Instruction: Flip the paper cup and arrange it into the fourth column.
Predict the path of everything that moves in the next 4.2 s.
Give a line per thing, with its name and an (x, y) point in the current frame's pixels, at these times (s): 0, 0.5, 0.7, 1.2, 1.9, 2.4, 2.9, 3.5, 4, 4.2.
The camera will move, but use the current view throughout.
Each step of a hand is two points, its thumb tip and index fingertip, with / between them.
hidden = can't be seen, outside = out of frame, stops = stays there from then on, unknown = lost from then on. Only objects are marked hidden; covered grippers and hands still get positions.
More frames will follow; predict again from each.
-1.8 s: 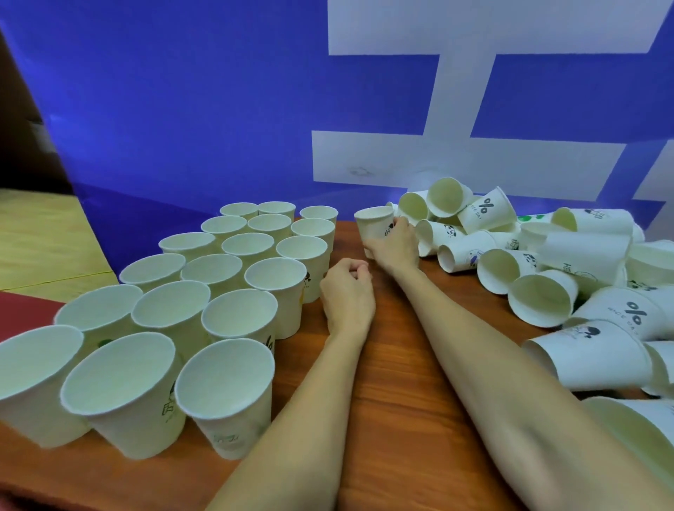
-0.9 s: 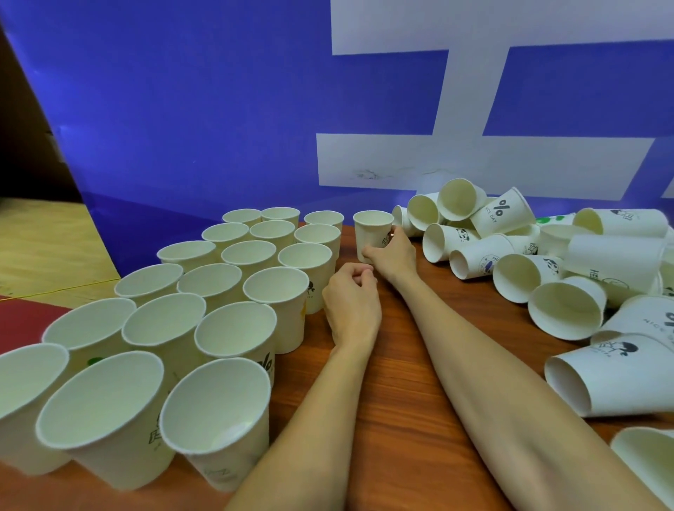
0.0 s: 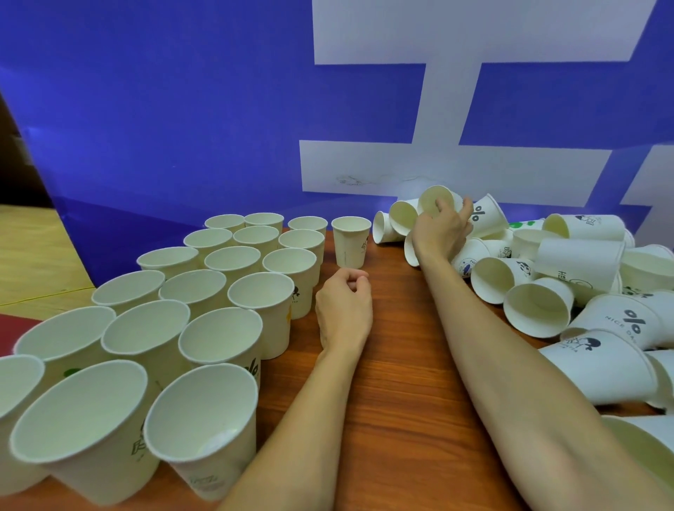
white paper cup with round purple logo: (439, 201) (447, 196) (426, 162) (368, 236) (362, 257) (353, 258) (345, 253) (350, 249) stops
white paper cup with dark round logo: (472, 256) (472, 256) (472, 256) (472, 256) (472, 256) (472, 256) (472, 256) (472, 256) (472, 256) (439, 274)
left hand: (358, 274)/(364, 270) (363, 276)/(367, 269) (375, 273)/(370, 256) (383, 265)/(334, 228) (368, 280)/(311, 259) (360, 283)/(338, 274) (350, 281)/(344, 273) (363, 281)/(361, 271) (369, 280)/(373, 270) (369, 279)/(372, 268)
right hand: (436, 220)/(440, 199) (448, 206)/(448, 205) (446, 174)/(439, 159) (386, 204)/(366, 209) (360, 260)/(368, 227) (352, 265)/(363, 225) (340, 261)/(357, 223) (397, 226)/(417, 211) (429, 254)/(457, 235) (427, 258)/(463, 237)

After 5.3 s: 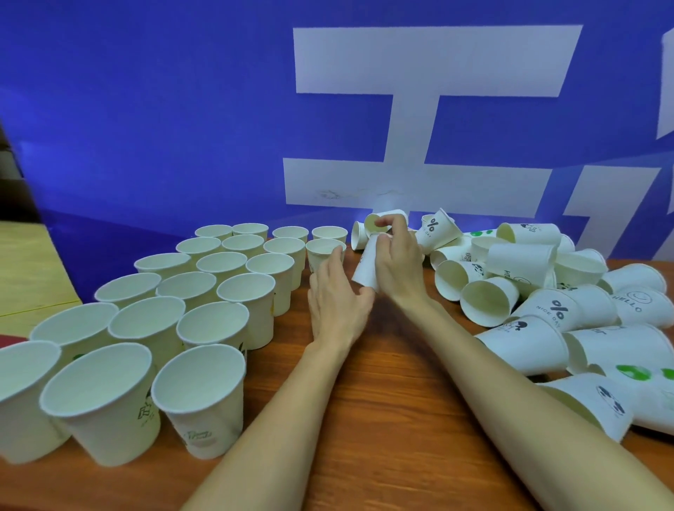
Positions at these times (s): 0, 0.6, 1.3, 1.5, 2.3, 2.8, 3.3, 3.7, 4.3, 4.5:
white paper cup with dark round logo: (372, 263) (360, 287) (337, 279) (337, 282) (331, 279) (323, 272) stops
white paper cup with panda print: (399, 253) (399, 253) (399, 253) (399, 253) (399, 253) (399, 253) (394, 251) (389, 246) (384, 282) (387, 284)
left hand: (367, 280)/(337, 242) (370, 287)/(352, 253) (345, 281)/(329, 252) (343, 283)/(334, 261) (340, 281)/(344, 259) (377, 297)/(383, 305) (377, 299)/(381, 305) (381, 291)/(385, 285) (386, 285)/(386, 275) (399, 294)/(394, 293)
right hand: (385, 237)/(375, 226) (364, 250)/(351, 238) (367, 288)/(362, 277) (369, 290)/(364, 278) (369, 290)/(364, 280) (402, 263)/(399, 253) (388, 258)/(393, 252) (400, 248)/(402, 242) (405, 272)/(395, 276) (407, 271)/(402, 281)

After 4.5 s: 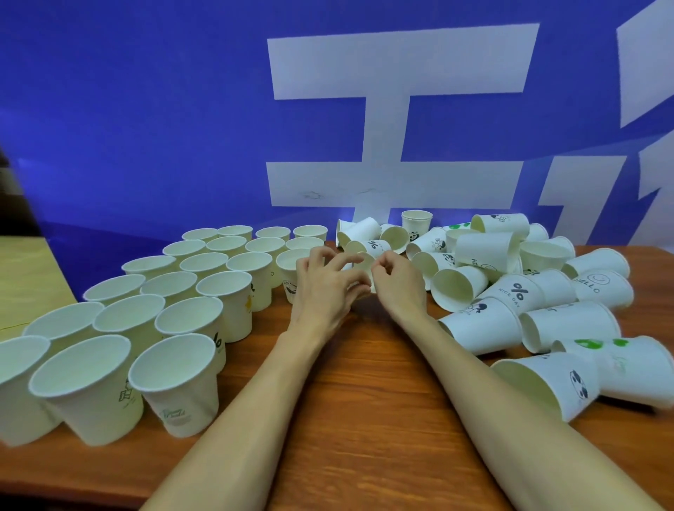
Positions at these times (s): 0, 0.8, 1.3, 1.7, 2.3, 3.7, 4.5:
white paper cup with panda print: (359, 276) (342, 295) (303, 308) (294, 303) (280, 296) stops
white paper cup with percent sign: (369, 250) (369, 250) (369, 250) (369, 250) (369, 250) (362, 252) (359, 265)
left hand: (368, 285)/(364, 284) (360, 282)/(350, 276) (318, 278)/(308, 277) (305, 276)/(299, 267) (353, 280)/(359, 276) (352, 300)/(360, 305) (354, 297)/(364, 280)
right hand: (379, 263)/(374, 273) (391, 259)/(369, 285) (368, 263)/(352, 297) (370, 261)/(355, 297) (377, 265)/(363, 301) (367, 271)/(364, 258) (381, 266)/(369, 269)

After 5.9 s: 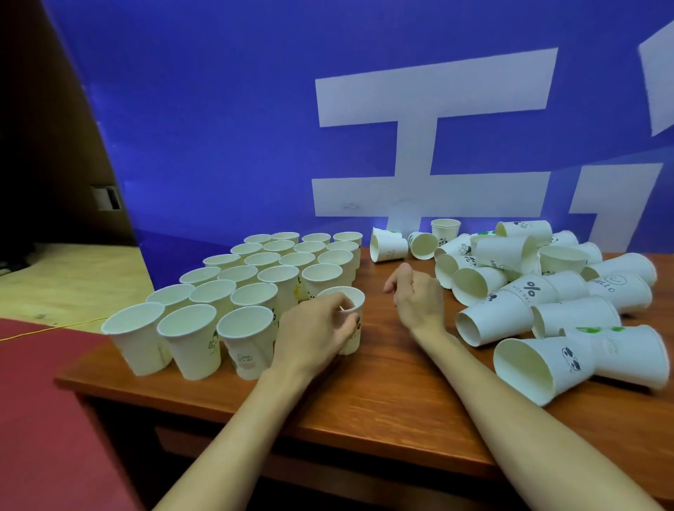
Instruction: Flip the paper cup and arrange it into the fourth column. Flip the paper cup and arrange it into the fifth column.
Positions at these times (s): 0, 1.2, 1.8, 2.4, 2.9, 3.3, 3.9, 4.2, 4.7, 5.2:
white paper cup with percent sign: (343, 318) (318, 310) (310, 305) stops
white paper cup with cartoon eyes: (544, 368) (544, 368) (544, 368) (531, 377) (472, 348) (408, 351) (316, 363) (307, 354) (300, 344) (300, 344)
white paper cup with black cartoon figure: (494, 319) (494, 319) (494, 319) (494, 319) (494, 319) (494, 319) (494, 319) (494, 319) (494, 319) (464, 316)
left hand: (355, 310)/(350, 308) (329, 296)/(325, 275) (398, 332)/(404, 331) (396, 352)/(404, 355) (410, 335)/(409, 308) (415, 353)/(410, 337) (337, 340)/(341, 325) (328, 331)/(331, 316) (387, 312)/(399, 303) (446, 345)/(423, 306)
right hand: (406, 266)/(384, 294) (404, 265)/(384, 294) (456, 298)/(446, 271) (496, 336)/(473, 322) (469, 313)/(434, 298) (412, 309)/(394, 295) (406, 322)/(385, 332) (409, 323)/(387, 332) (450, 292)/(444, 280) (472, 302)/(481, 286)

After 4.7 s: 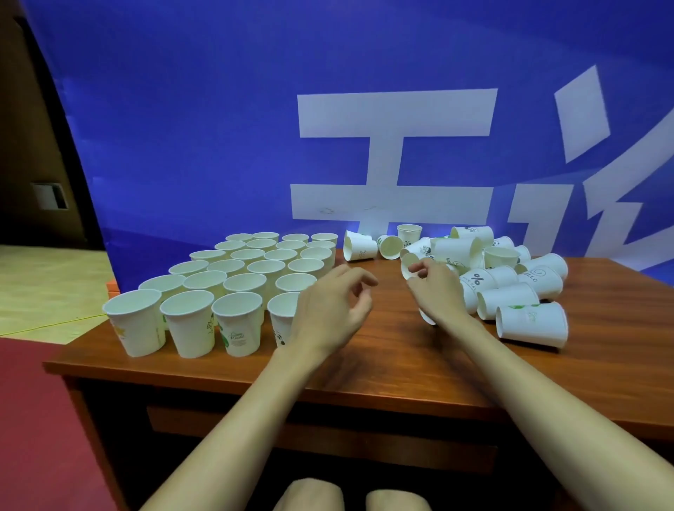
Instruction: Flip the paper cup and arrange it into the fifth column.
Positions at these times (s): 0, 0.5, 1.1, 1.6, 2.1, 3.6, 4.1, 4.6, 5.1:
white paper cup with black cartoon figure: (432, 310) (423, 296) (384, 259) (371, 241) (352, 233) (347, 210) stops
white paper cup with line drawing: (360, 248) (360, 248) (360, 248) (360, 248) (360, 248) (350, 234) (363, 207) (363, 261) (361, 260)
left hand: (367, 289)/(376, 283) (411, 323)/(392, 294) (394, 287)/(374, 272) (381, 281)/(363, 269) (350, 272)/(346, 265) (356, 270)/(358, 261) (354, 269)/(357, 262) (369, 266)/(347, 258) (368, 274)/(343, 260)
right hand: (414, 280)/(409, 270) (431, 289)/(438, 277) (392, 277)/(378, 255) (368, 265)/(376, 246) (344, 256)/(362, 237) (348, 222)/(355, 229) (376, 195)/(372, 204) (370, 248)/(367, 255) (358, 264)/(360, 247)

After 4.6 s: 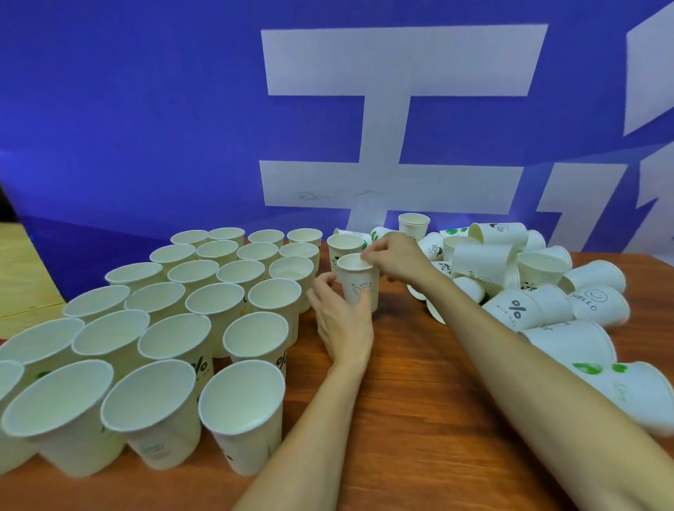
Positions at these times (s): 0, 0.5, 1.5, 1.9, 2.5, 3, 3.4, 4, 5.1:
white paper cup with line drawing: (358, 280) (356, 280) (340, 265) stops
white paper cup with green leaf print: (353, 234) (353, 234) hidden hidden hidden (356, 234) (348, 234) (360, 198) (369, 308)
left hand: (366, 287)/(335, 275) (365, 297)/(329, 274) (351, 292)/(335, 278) (351, 294)/(337, 279) (350, 294)/(339, 278) (344, 292)/(346, 278) (348, 291)/(351, 278) (354, 290)/(354, 275) (367, 305)/(333, 271)
right hand: (366, 258)/(363, 267) (350, 284)/(353, 255) (330, 267)/(354, 222) (343, 243)/(346, 226) (333, 243)/(335, 236) (340, 208)/(337, 221) (329, 221)/(337, 224) (363, 169)/(360, 192) (401, 267)/(375, 293)

